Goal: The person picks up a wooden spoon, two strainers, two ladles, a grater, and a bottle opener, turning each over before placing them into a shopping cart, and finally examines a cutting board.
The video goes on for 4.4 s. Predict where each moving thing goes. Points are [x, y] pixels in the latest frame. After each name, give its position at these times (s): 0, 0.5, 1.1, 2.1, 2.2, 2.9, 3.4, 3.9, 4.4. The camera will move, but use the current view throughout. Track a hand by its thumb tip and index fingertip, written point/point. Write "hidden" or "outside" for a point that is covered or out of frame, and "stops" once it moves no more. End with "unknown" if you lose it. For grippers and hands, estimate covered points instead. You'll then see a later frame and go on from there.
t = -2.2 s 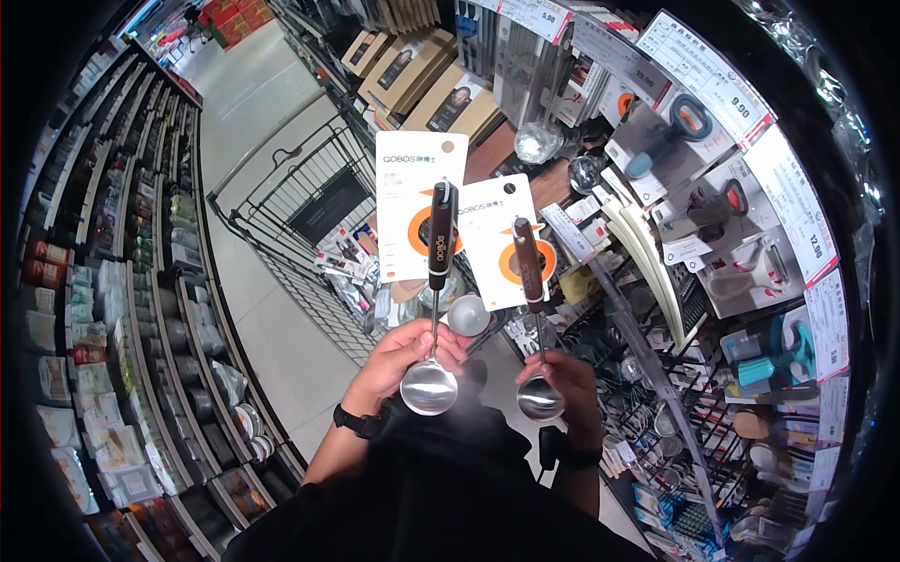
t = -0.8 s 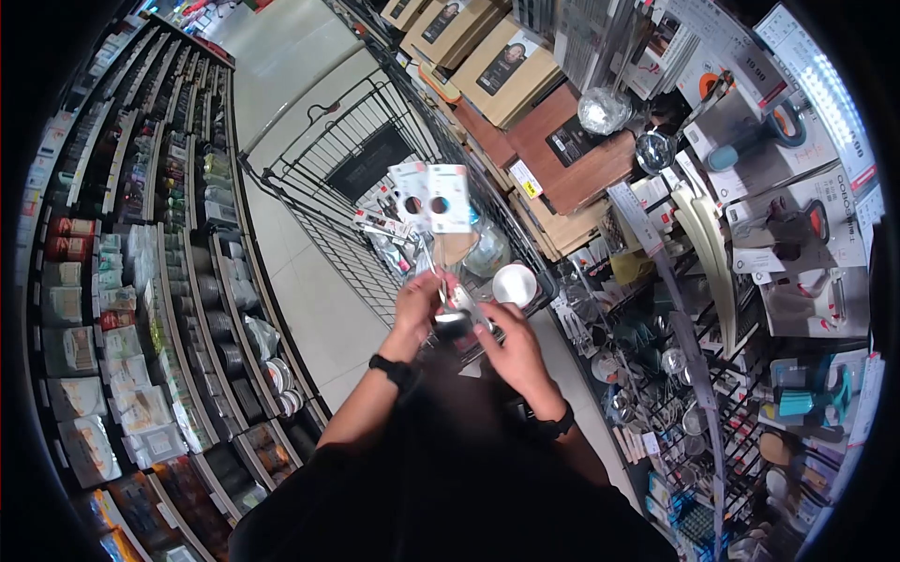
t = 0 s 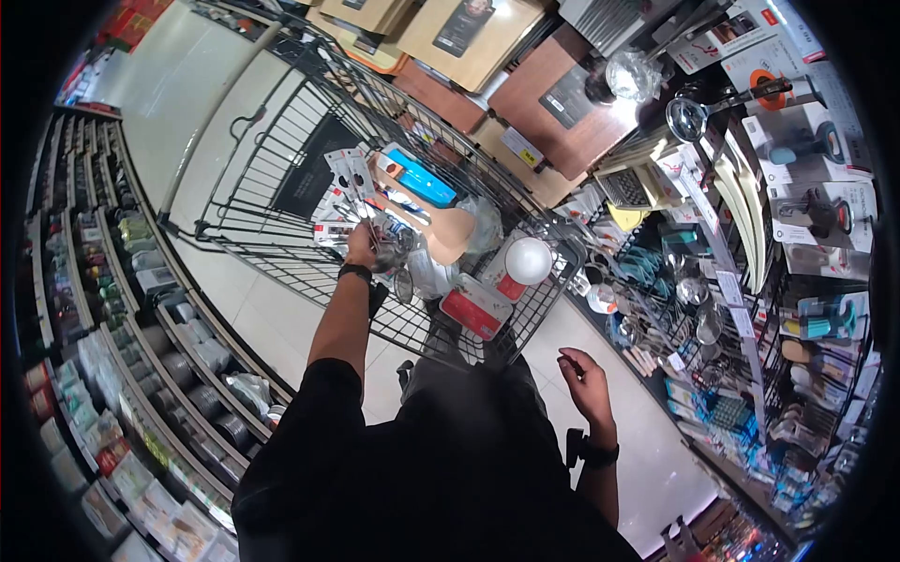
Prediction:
black-handled steel ladle on card: [353, 198] [358, 193] [271, 147] stops
brown-handled steel ladle on card: [366, 194] [377, 192] [288, 148] stops
wire shopping cart: [373, 211] [373, 211] [373, 211] [396, 191] [384, 188] [344, 173] [316, 169] [323, 166] [324, 166]
left hand: [368, 218]/[373, 222] [360, 215]/[376, 221] [356, 216]/[356, 216] [464, 337]/[447, 316] [479, 348]/[468, 324] [424, 324]/[407, 294] [416, 310]/[385, 282] stops
right hand: [564, 363]/[564, 352] [539, 371]/[540, 362] [550, 329]/[550, 317] [530, 289]/[514, 274] [567, 265]/[561, 258] [642, 230]/[661, 215] [650, 230]/[659, 221] [703, 263]/[712, 262] [708, 247]/[724, 247]

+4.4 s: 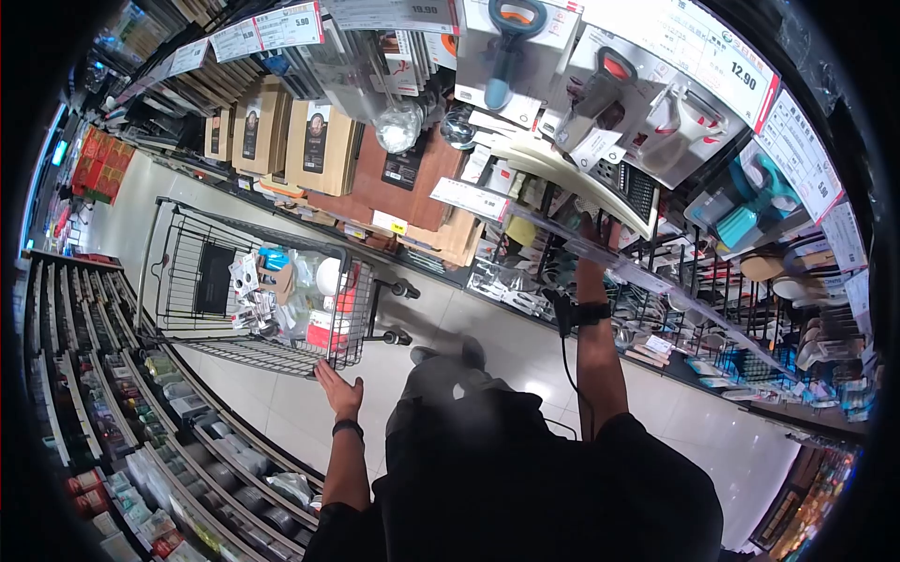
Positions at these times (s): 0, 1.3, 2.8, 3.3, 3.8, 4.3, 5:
wire shopping cart: [260, 291] [258, 293] [216, 308] stops
packaged grater with teal handle: hidden [547, 288] [250, 325] [224, 334] [227, 340] stops
left hand: [358, 380]/[320, 360] [357, 381]/[319, 358] [245, 375]/[254, 361] [219, 385]/[229, 370] [214, 381]/[231, 371] stops
right hand: [587, 220]/[607, 209] [565, 286]/[568, 296] [259, 389]/[264, 387] [235, 396]/[234, 379] [241, 400]/[243, 400] [232, 410]/[237, 414] [240, 416]/[228, 400]

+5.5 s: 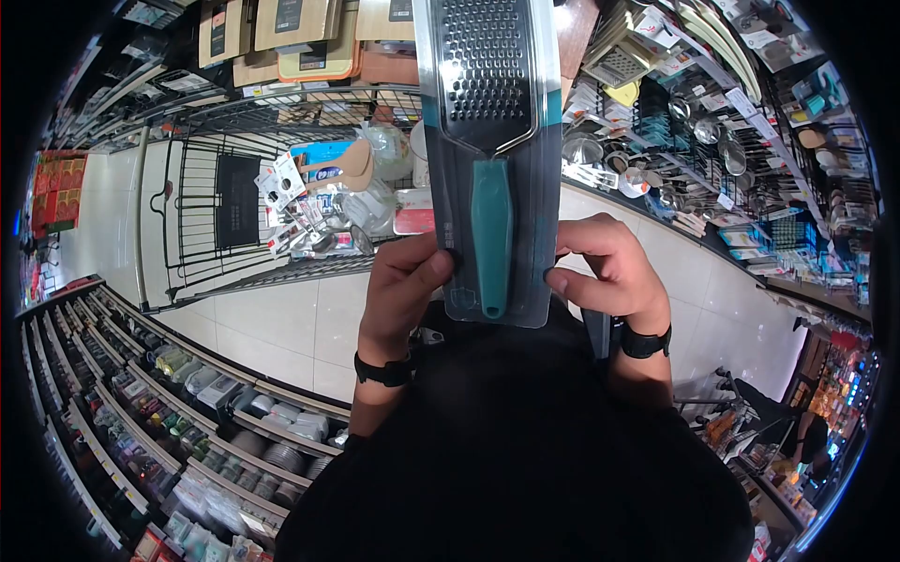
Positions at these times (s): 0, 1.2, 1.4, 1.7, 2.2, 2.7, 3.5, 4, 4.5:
packaged grater with teal handle: [488, 152] [477, 152] [472, 147] [439, 129] [464, 112] [425, 140] [379, 161] [369, 168] [370, 164]
left hand: [441, 256]/[469, 231] [445, 286]/[464, 241] [447, 278]/[460, 235] [458, 248]/[456, 205] [465, 239]/[458, 197] [432, 219]/[420, 190] [390, 210]/[390, 186] [383, 214]/[383, 190] [364, 211]/[372, 189]
right hand: [560, 280]/[527, 256] [552, 267]/[529, 250] [550, 258]/[518, 223] [517, 227]/[518, 146] [504, 185]/[483, 173] [476, 206]/[460, 201] [449, 215]/[451, 204] [431, 221]/[428, 208] [427, 212]/[422, 200]

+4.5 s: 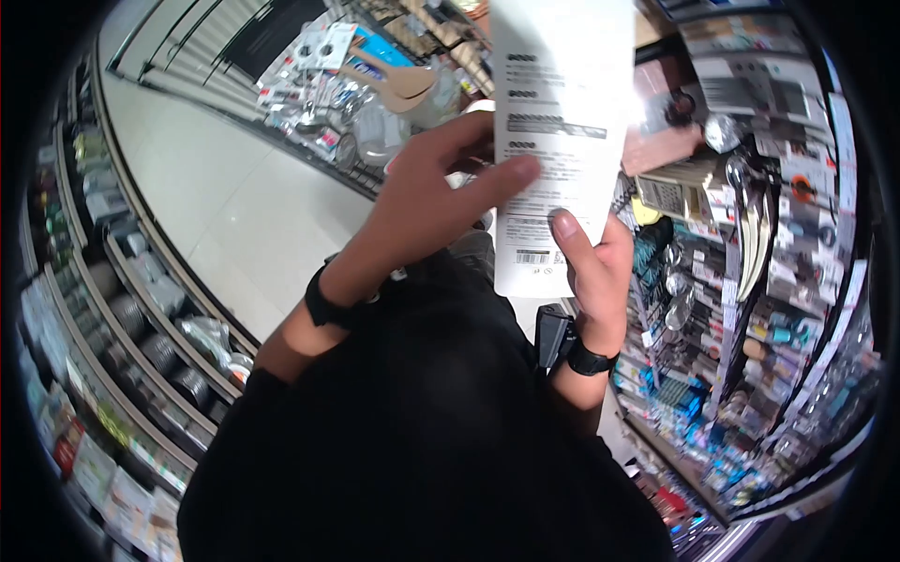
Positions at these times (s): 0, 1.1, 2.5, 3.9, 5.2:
wire shopping cart: [345, 91] [345, 91] [480, 61] [692, 203] [692, 203]
packaged grater with teal handle: [558, 133] [457, 126] [340, 111] stops
bottle opener on white card: hidden hidden [816, 282] [802, 340] [811, 312]
left hand: [530, 168]/[525, 148] [494, 165]/[496, 153] [465, 236]/[443, 228] [446, 181]/[436, 185] [791, 336]/[787, 325]
right hand: [557, 215]/[545, 196] [497, 251]/[512, 168] [676, 255]/[672, 239] [783, 352]/[788, 340] [777, 357]/[770, 345]

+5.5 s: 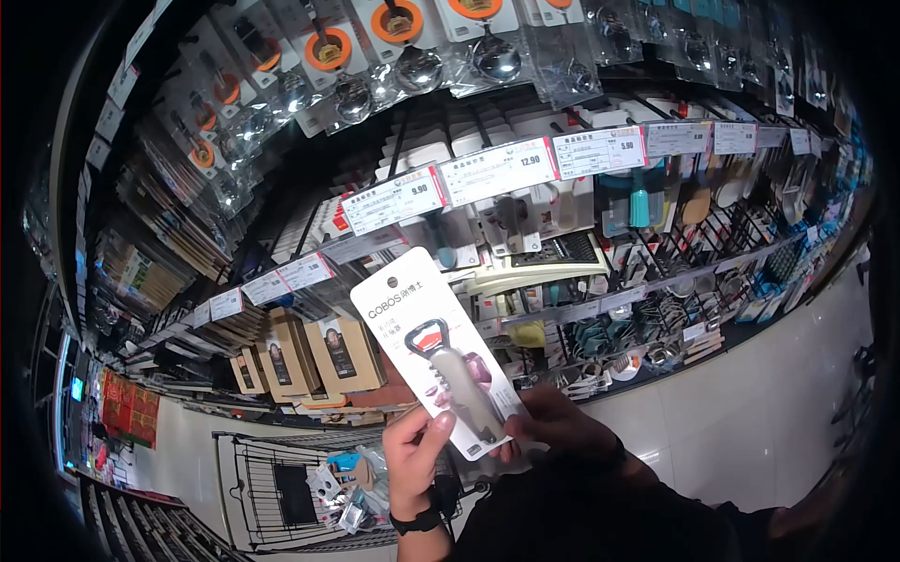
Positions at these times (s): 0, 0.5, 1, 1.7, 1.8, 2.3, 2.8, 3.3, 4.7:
bottle opener on white card: [440, 354] [450, 368] [454, 360] [457, 349] [459, 349] [467, 343] [470, 341] [463, 372] [500, 364]
left hand: [447, 418]/[453, 401] [444, 427]/[452, 421] [455, 429]/[455, 413] [452, 427]/[455, 411] [454, 428]/[455, 410] [464, 422]/[473, 408] [480, 412]/[452, 371] [479, 405]/[482, 380] [501, 409]/[504, 388]
right hand: [509, 425]/[492, 437] [526, 435]/[515, 453] [523, 423]/[513, 441] [528, 440]/[518, 443] [533, 442]/[520, 443] [546, 435]/[534, 442] [521, 405]/[510, 387] [525, 387]/[525, 364] [514, 374]/[511, 368]

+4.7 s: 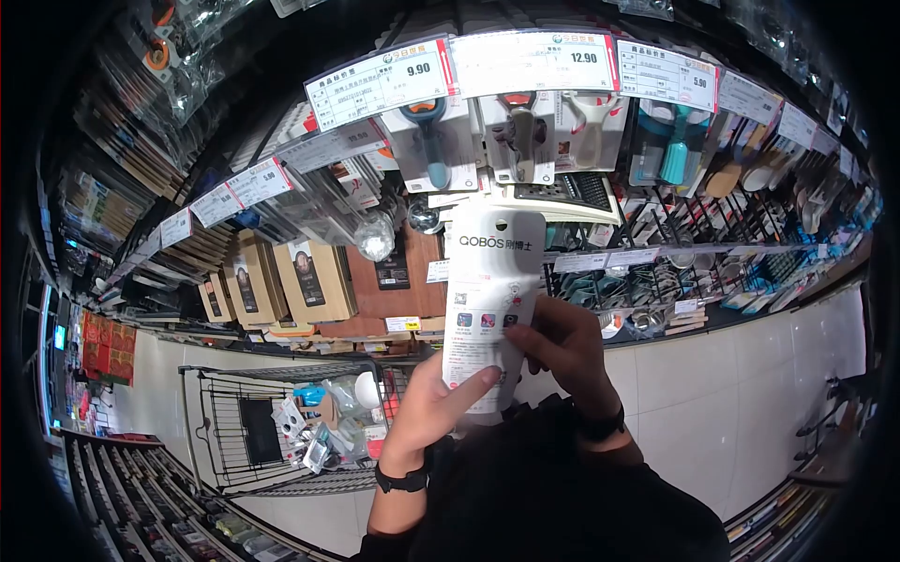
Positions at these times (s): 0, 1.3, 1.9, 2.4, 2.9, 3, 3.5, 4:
wire shopping cart: [292, 429] [292, 429] [292, 429] [292, 429] [292, 429] [292, 429] [263, 431] [257, 434]
bottle opener on white card: [491, 313] [477, 306] [484, 305] [359, 397] [298, 449] [289, 446] stops
left hand: [491, 375]/[495, 348] [461, 352]/[478, 329] [441, 354]/[441, 340] [346, 423]/[353, 423] [299, 455]/[301, 453] [317, 446]/[320, 445] [332, 477]/[334, 481] [320, 471]/[321, 474]
right hand: [512, 334]/[509, 324] [506, 319]/[499, 297] [493, 329]/[486, 324] [446, 366]/[444, 369] [423, 403]/[423, 403] [431, 406]/[434, 408] [398, 433]/[407, 419] [343, 446]/[342, 432]

